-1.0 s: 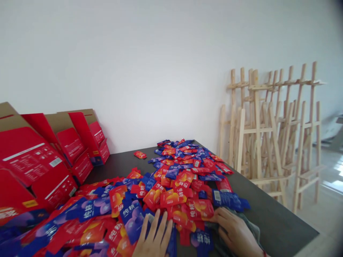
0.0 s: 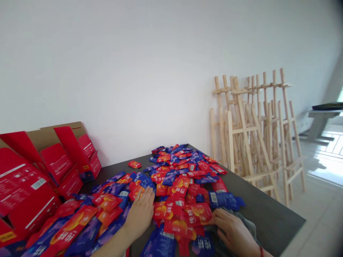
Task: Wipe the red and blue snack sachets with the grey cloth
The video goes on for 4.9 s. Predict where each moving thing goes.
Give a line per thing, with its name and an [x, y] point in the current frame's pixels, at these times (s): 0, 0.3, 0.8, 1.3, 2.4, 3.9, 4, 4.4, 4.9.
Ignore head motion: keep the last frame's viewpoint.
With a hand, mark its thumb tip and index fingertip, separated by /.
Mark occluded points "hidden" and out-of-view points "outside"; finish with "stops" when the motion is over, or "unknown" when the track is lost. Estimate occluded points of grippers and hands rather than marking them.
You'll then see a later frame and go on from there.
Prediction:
grey cloth: [247, 228] [246, 226] [242, 241] [240, 241] [219, 249] [215, 238] [216, 244] outside [227, 256]
red snack sachet: [180, 228] [180, 228] [180, 228] [180, 228] [187, 232] hidden hidden outside outside
bunch of red and blue sachets: [113, 211] [115, 205] [112, 225] [98, 225] [82, 245] stops
left hand: [150, 205]/[154, 195] [145, 197]/[148, 189] [163, 252]/[170, 231] [129, 245]/[143, 227] [182, 238]/[187, 237] unknown
right hand: [221, 232]/[211, 231] [222, 233]/[210, 228] [221, 231]/[211, 229] [222, 231]/[209, 226] [197, 225]/[189, 219] [197, 216]/[188, 210] [200, 216]/[190, 210] [202, 244]/[191, 234] outside/[184, 248]

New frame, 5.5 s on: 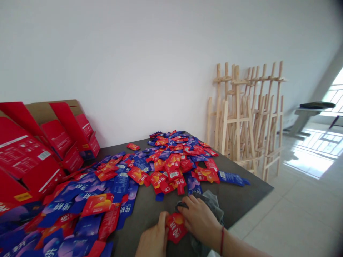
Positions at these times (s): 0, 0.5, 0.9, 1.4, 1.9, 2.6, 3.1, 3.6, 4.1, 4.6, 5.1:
grey cloth: [211, 207] [203, 208] [216, 210] [211, 209] [212, 205] [213, 206] [213, 211] [213, 213] [209, 214] [209, 223] [215, 212]
red snack sachet: [176, 226] [167, 213] [174, 220] [169, 218] [89, 185] [91, 191] stops
red snack sachet: [138, 176] [138, 176] [138, 176] [138, 176] [138, 176] [138, 177] [174, 217] [177, 220] [177, 217] [180, 211] [178, 222]
left hand: [163, 230]/[169, 220] [157, 214]/[162, 214] [159, 225]/[165, 225] [152, 224]/[160, 219] [89, 182]/[91, 183] [145, 188]/[149, 190] [175, 221]/[172, 208] [171, 232]/[176, 209] [169, 235]/[179, 221] [163, 223]/[169, 226] [176, 242]/[172, 244]
right hand: [184, 219]/[178, 213] [176, 223]/[169, 211] [191, 211]/[186, 203] [186, 224]/[178, 216] [186, 219]/[180, 211] [188, 222]/[179, 213] [187, 220]/[177, 210] [191, 220]/[182, 210] [182, 240]/[174, 233] [198, 202]/[188, 194] [190, 221]/[182, 211]

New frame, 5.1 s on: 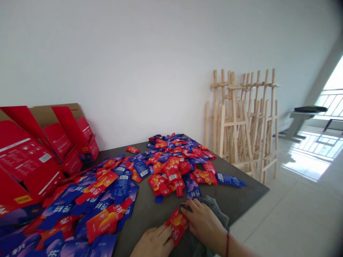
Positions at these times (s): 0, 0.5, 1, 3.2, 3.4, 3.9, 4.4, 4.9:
grey cloth: [213, 213] [208, 214] [219, 216] [219, 218] [223, 232] [206, 220] [209, 216] [219, 208]
red snack sachet: [177, 223] [174, 223] [142, 205] [139, 188] stops
red snack sachet: [158, 183] [158, 183] [158, 183] [183, 240] [183, 226] [172, 234] [174, 232] [145, 202]
left hand: [175, 243]/[171, 246] [168, 241]/[170, 242] [121, 218]/[134, 211] [160, 255]/[171, 249] [164, 234]/[165, 245] [167, 246]/[170, 242] [167, 244]/[169, 246] [133, 206]/[138, 206]
right hand: [189, 223]/[181, 213] [180, 233]/[173, 224] [198, 216]/[189, 210] [194, 234]/[188, 224] [211, 211]/[200, 204] [177, 243]/[169, 230] [185, 238]/[174, 229] [202, 219]/[188, 211]

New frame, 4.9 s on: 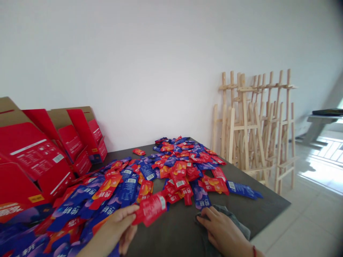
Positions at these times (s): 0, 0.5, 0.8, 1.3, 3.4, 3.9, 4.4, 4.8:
grey cloth: [232, 221] [232, 221] [232, 220] [232, 222] [227, 238] [213, 233] [231, 225] [232, 225]
red snack sachet: [152, 208] [132, 187] [134, 192] stops
red snack sachet: [180, 181] [180, 181] [180, 182] [176, 186] hidden hidden [160, 229] [129, 203]
left hand: [139, 212]/[144, 212] [132, 198]/[130, 203] [180, 192]/[177, 181] [176, 199]/[180, 202] unknown
right hand: [212, 232]/[197, 221] [213, 235]/[196, 221] [211, 233]/[196, 222] [211, 234]/[195, 223] [205, 235]/[193, 224] outside [209, 230]/[196, 221] [206, 232]/[195, 221]

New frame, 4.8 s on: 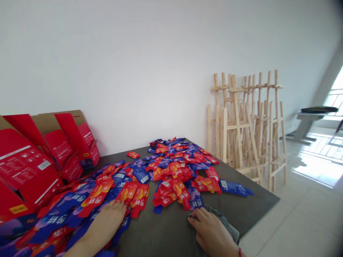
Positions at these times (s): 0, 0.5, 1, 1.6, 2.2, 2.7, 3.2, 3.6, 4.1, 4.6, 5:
grey cloth: [224, 224] [224, 223] [210, 244] [220, 238] [216, 230] [208, 234] [226, 235] [216, 238] [219, 244] [219, 233] [224, 225]
red snack sachet: [119, 208] [115, 221] [115, 221] [115, 221] [115, 221] [115, 221] [115, 221] [115, 221] [115, 221] [115, 221] hidden
red snack sachet: [163, 193] [164, 192] [171, 232] [179, 246] [176, 247] [173, 248] [179, 245] [178, 243] [179, 238] [178, 244] [131, 206]
left hand: [117, 214]/[126, 210] [165, 194]/[166, 192] [167, 234]/[170, 236] [173, 250]/[173, 250] [174, 248]/[174, 252] [175, 249]/[173, 250] [172, 250]/[174, 251] [174, 248]/[175, 251] [157, 254]/[171, 247] outside/[171, 253] [107, 219]/[126, 212]
right hand: [199, 232]/[188, 222] [200, 231]/[188, 224] [199, 222]/[186, 211] [200, 227]/[191, 220] [191, 249]/[180, 234] outside/[168, 244] [200, 240]/[191, 226] outside [210, 228]/[195, 216] [191, 235]/[182, 222] [200, 230]/[190, 217]

